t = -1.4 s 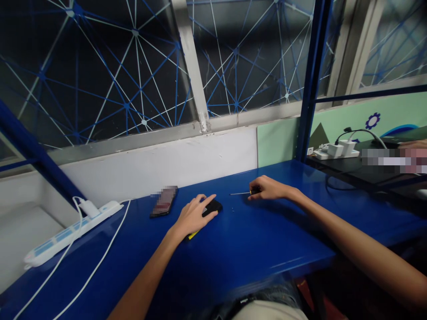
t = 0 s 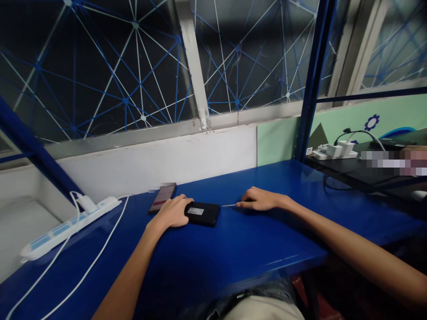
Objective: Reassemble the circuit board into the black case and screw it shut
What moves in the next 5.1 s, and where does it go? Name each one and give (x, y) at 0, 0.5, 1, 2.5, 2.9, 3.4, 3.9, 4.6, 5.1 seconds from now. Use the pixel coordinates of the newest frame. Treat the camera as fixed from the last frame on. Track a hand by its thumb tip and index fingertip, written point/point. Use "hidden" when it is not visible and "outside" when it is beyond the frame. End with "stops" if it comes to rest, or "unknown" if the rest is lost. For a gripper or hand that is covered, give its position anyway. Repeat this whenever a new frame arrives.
left hand: (181, 218)/(194, 201) (180, 219)/(195, 202) (192, 226)/(197, 202) (222, 233)/(220, 208) (224, 233)/(220, 209) (224, 233)/(221, 208) (224, 231)/(221, 208) (225, 231)/(222, 208) (223, 236)/(221, 207)
right hand: (237, 206)/(253, 209) (236, 206)/(251, 210) (236, 206)/(250, 211) (236, 199)/(248, 207) (238, 211)/(247, 205) (238, 207)/(243, 205) (240, 207)/(245, 202) (239, 205)/(242, 204) (240, 211)/(242, 205)

